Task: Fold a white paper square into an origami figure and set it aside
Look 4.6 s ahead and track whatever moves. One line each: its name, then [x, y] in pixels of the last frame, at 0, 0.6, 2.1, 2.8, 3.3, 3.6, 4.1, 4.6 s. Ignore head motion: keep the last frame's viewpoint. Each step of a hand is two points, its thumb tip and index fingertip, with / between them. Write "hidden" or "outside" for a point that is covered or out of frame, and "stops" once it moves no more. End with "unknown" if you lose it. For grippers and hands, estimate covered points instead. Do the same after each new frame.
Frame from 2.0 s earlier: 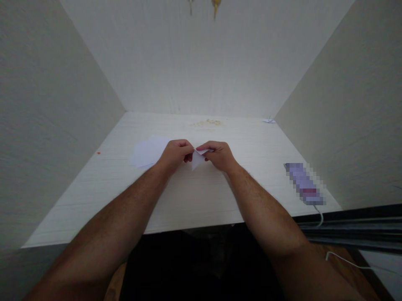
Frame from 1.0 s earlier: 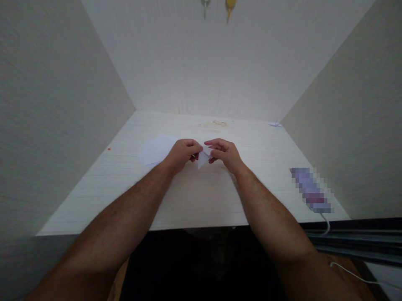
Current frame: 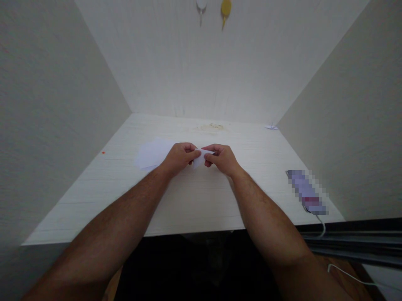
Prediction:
left hand: [202, 153]/[198, 156] [203, 155]/[199, 158] [204, 159]/[199, 162] [205, 159]/[200, 164] [205, 162]/[200, 165] [204, 163]/[200, 166] [205, 159]/[201, 164] [202, 159]/[197, 161]
right hand: [204, 156]/[202, 152] [203, 156]/[207, 158] stops

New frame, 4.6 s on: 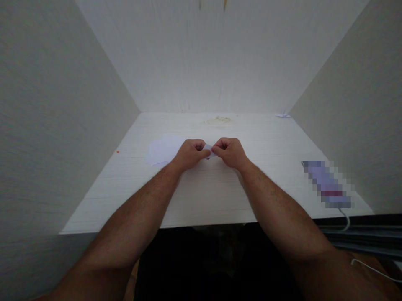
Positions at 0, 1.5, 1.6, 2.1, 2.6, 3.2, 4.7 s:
small folded white origami paper: [210, 150] [206, 145] [206, 145] [206, 146] [207, 151] [201, 140] [213, 143]
left hand: [210, 153]/[205, 155] [205, 147]/[201, 148] [205, 146]/[201, 148] [210, 148]/[208, 145] [208, 146]/[208, 146] [201, 137]/[199, 136] [215, 151]/[211, 136]
right hand: [213, 148]/[215, 152] [214, 142]/[216, 148] [214, 143]/[216, 148] [211, 147]/[213, 150] [213, 147]/[215, 151] [209, 147]/[211, 143] [215, 146]/[213, 145]

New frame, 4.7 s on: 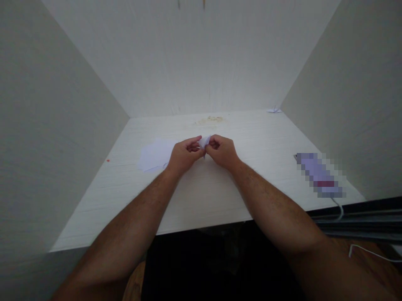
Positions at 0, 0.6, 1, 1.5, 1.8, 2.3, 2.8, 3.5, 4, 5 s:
left hand: [207, 152]/[202, 137] [208, 151]/[203, 137] [199, 142]/[201, 144] [199, 142]/[198, 145] [199, 142]/[198, 145] [199, 142]/[196, 144] [202, 143]/[198, 144] [198, 141]/[193, 136] [202, 144]/[199, 141] [204, 146]/[201, 146]
right hand: [207, 147]/[205, 146] [207, 144]/[210, 145] [206, 148]/[205, 148] [208, 145]/[214, 140] [207, 145]/[209, 143] [202, 148]/[200, 147] [201, 150]/[199, 142] [204, 141]/[205, 144] [204, 141]/[206, 139] [205, 141]/[207, 136]

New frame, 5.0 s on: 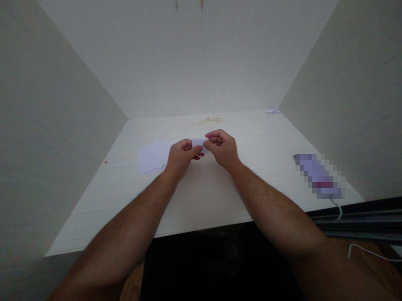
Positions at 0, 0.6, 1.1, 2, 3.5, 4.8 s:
left hand: [203, 147]/[200, 147] [203, 147]/[199, 150] [202, 147]/[199, 150] [201, 147]/[196, 151] [199, 146]/[195, 149] [197, 142]/[195, 145]
right hand: [204, 142]/[206, 137] [204, 143]/[205, 140] [204, 142]/[206, 141] [203, 146]/[206, 149] [199, 155]/[203, 158] [199, 153]/[204, 157]

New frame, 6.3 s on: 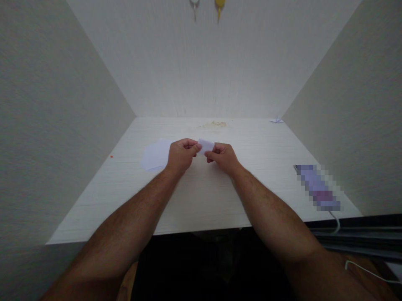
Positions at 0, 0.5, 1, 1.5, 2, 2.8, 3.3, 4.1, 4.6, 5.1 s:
small folded white origami paper: [205, 147] [201, 147] [203, 150] [202, 154] [201, 159] [203, 160] [203, 156] stops
left hand: [201, 145]/[199, 147] [204, 148]/[199, 150] [205, 151]/[202, 152] [204, 153]/[203, 154] [205, 159]/[204, 159] [206, 160]/[200, 161] [204, 161]/[201, 161] [200, 167]/[198, 165] stops
right hand: [205, 153]/[211, 157] [206, 148]/[209, 153] [211, 146]/[211, 148] [209, 152]/[206, 146] [209, 162]/[207, 156] [207, 162]/[208, 159] [209, 158]/[211, 156] [208, 157]/[211, 155] [208, 156]/[212, 155] [209, 152]/[213, 152]

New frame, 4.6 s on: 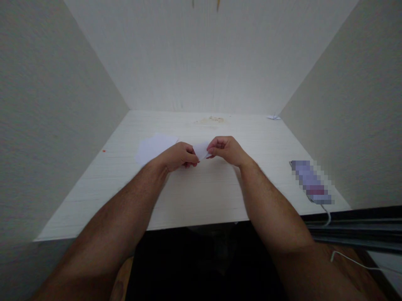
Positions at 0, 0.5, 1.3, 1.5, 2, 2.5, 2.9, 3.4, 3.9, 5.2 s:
left hand: [198, 163]/[197, 161] [199, 160]/[198, 161] [200, 161]/[200, 161] [201, 161]/[200, 161] [202, 161]/[202, 161] [206, 156]/[200, 156] [205, 154]/[200, 156] [203, 147]/[200, 149] stops

